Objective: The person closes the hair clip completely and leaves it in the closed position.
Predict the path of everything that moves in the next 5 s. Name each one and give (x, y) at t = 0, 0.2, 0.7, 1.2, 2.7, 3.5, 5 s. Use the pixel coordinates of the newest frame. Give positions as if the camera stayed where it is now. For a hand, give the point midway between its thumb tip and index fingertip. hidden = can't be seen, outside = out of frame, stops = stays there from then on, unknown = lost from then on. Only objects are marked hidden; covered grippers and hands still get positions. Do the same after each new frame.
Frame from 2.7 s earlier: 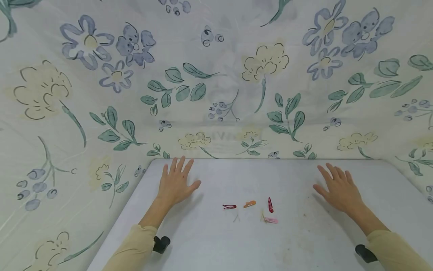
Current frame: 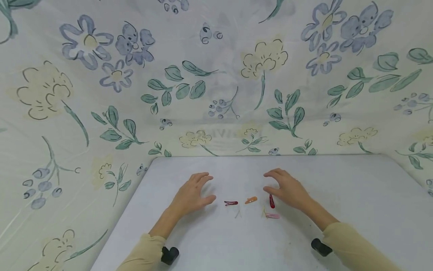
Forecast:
left hand: (203, 186) (205, 188) (209, 191) (214, 196) (217, 203) (217, 203) (221, 195)
right hand: (253, 182) (248, 184) (241, 186) (233, 189) (221, 197) (222, 203) (229, 197)

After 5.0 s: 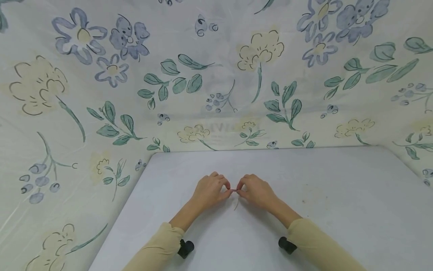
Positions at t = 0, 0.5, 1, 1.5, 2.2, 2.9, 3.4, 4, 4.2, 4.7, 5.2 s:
dark red hair clip: (234, 190) (239, 184) (243, 177) (248, 173) (253, 167) (252, 169) (252, 169) (246, 168) (243, 164) (239, 164) (238, 170)
left hand: (219, 189) (223, 182) (228, 176) (233, 172) (238, 167) (236, 170) (237, 171) (230, 168) (228, 165) (224, 164) (222, 170)
right hand: (227, 191) (233, 184) (238, 178) (243, 174) (247, 167) (245, 169) (246, 169) (240, 168) (237, 165) (232, 165) (231, 171)

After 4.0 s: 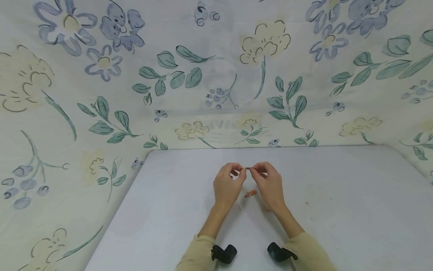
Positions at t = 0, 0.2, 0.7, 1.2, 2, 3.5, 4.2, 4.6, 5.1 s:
dark red hair clip: (248, 168) (245, 165) (240, 164) (239, 170) (239, 178) stops
left hand: (231, 169) (228, 165) (224, 164) (223, 169) (222, 175) (224, 175) (232, 182) (237, 187) (237, 189)
right hand: (241, 168) (238, 165) (233, 164) (231, 170) (233, 173) (240, 171) (244, 179) (242, 186) (242, 193)

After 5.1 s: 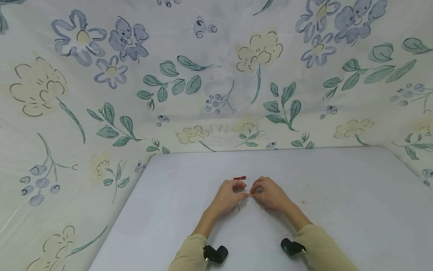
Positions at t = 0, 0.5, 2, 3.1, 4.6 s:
orange hair clip: (250, 195) (249, 195) (248, 187) (250, 173) (251, 176)
left hand: (236, 189) (236, 192) (234, 187) (237, 174) (237, 175)
right hand: (241, 193) (241, 192) (241, 184) (242, 173) (243, 174)

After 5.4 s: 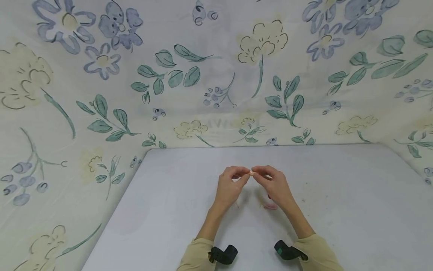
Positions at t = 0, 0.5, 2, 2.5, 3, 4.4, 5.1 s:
left hand: (238, 172) (240, 171) (241, 170) (241, 172) (241, 171) (230, 178) (220, 194)
right hand: (241, 172) (243, 172) (248, 170) (249, 172) (248, 172) (245, 175) (232, 182)

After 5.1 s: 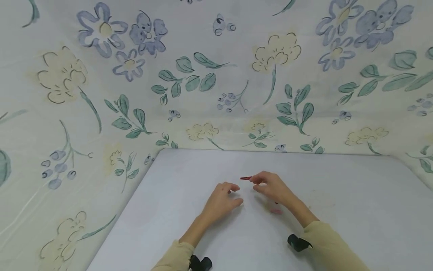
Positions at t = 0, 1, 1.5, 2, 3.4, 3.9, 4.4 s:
white hair clip: hidden (241, 205) (242, 202) (241, 201) (246, 188) (251, 178) (255, 174)
left hand: (229, 194) (231, 207) (228, 204) (228, 202) (231, 186) (238, 174) (240, 171)
right hand: (240, 183) (234, 200) (234, 199) (234, 199) (238, 186) (244, 177) (249, 172)

